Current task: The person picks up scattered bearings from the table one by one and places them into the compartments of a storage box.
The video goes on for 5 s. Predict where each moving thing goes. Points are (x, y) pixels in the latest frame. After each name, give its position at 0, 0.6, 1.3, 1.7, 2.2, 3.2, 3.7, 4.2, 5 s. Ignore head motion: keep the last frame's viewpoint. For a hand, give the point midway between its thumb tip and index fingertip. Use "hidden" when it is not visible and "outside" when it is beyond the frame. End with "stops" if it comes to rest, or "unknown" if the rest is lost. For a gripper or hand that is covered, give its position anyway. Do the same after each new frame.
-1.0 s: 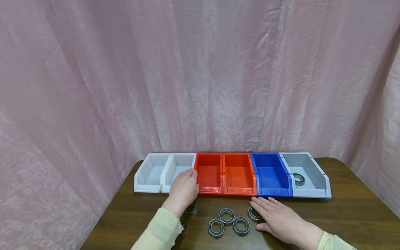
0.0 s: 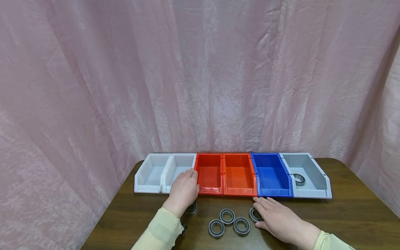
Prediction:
steel ball bearing with black seal: (257, 214) (258, 216) (260, 219) (261, 219) (263, 214) (269, 198) (272, 187) (273, 179) (269, 170)
right hand: (251, 215) (253, 216) (254, 219) (255, 219) (257, 214) (263, 196) (267, 187) (269, 180) (265, 171)

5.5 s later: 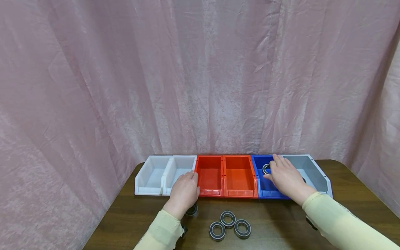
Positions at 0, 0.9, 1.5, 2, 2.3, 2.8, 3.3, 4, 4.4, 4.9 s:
steel ball bearing with black seal: (269, 169) (268, 172) (268, 174) (267, 174) (267, 176) (267, 177) stops
right hand: (266, 171) (265, 172) (264, 173) (264, 174) (263, 174) (263, 176) (263, 178) stops

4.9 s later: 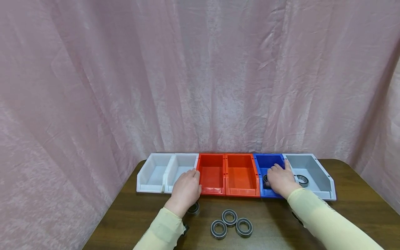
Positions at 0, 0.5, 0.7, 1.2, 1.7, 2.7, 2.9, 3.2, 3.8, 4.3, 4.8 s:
right hand: (265, 179) (263, 175) (262, 174) (263, 175) (262, 179) (255, 191) (254, 193) (250, 198) (243, 212) (240, 219) (237, 224)

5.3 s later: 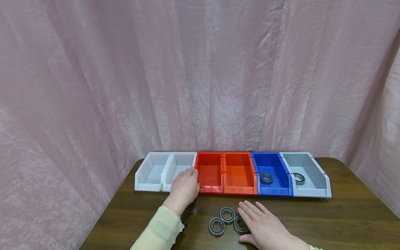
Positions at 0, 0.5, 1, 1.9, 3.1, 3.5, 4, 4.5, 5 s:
steel ball bearing with black seal: (241, 224) (241, 224) (241, 224) (242, 224) (243, 224) (243, 222) (244, 217) (246, 207) (249, 194)
right hand: (235, 224) (236, 225) (237, 224) (236, 225) (237, 225) (238, 223) (239, 218) (242, 207) (245, 194)

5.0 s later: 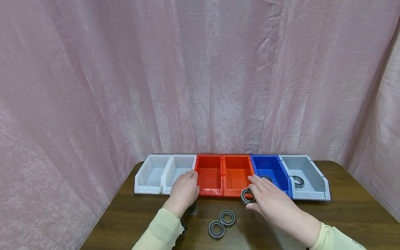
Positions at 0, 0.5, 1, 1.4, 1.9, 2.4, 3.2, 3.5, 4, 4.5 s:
steel ball bearing with black seal: (249, 196) (248, 187) (245, 181) (242, 177) (239, 173) (238, 171) (235, 171) (234, 172) (235, 173) (235, 175)
right hand: (244, 196) (244, 188) (242, 181) (239, 178) (237, 173) (236, 172) (233, 172) (232, 172) unknown

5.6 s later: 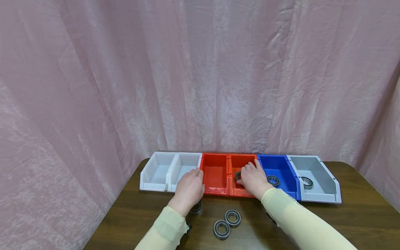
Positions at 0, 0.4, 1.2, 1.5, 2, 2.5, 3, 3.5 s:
right hand: (239, 177) (239, 179) (242, 181) (242, 178) (243, 176) (250, 178) (255, 181) (258, 182)

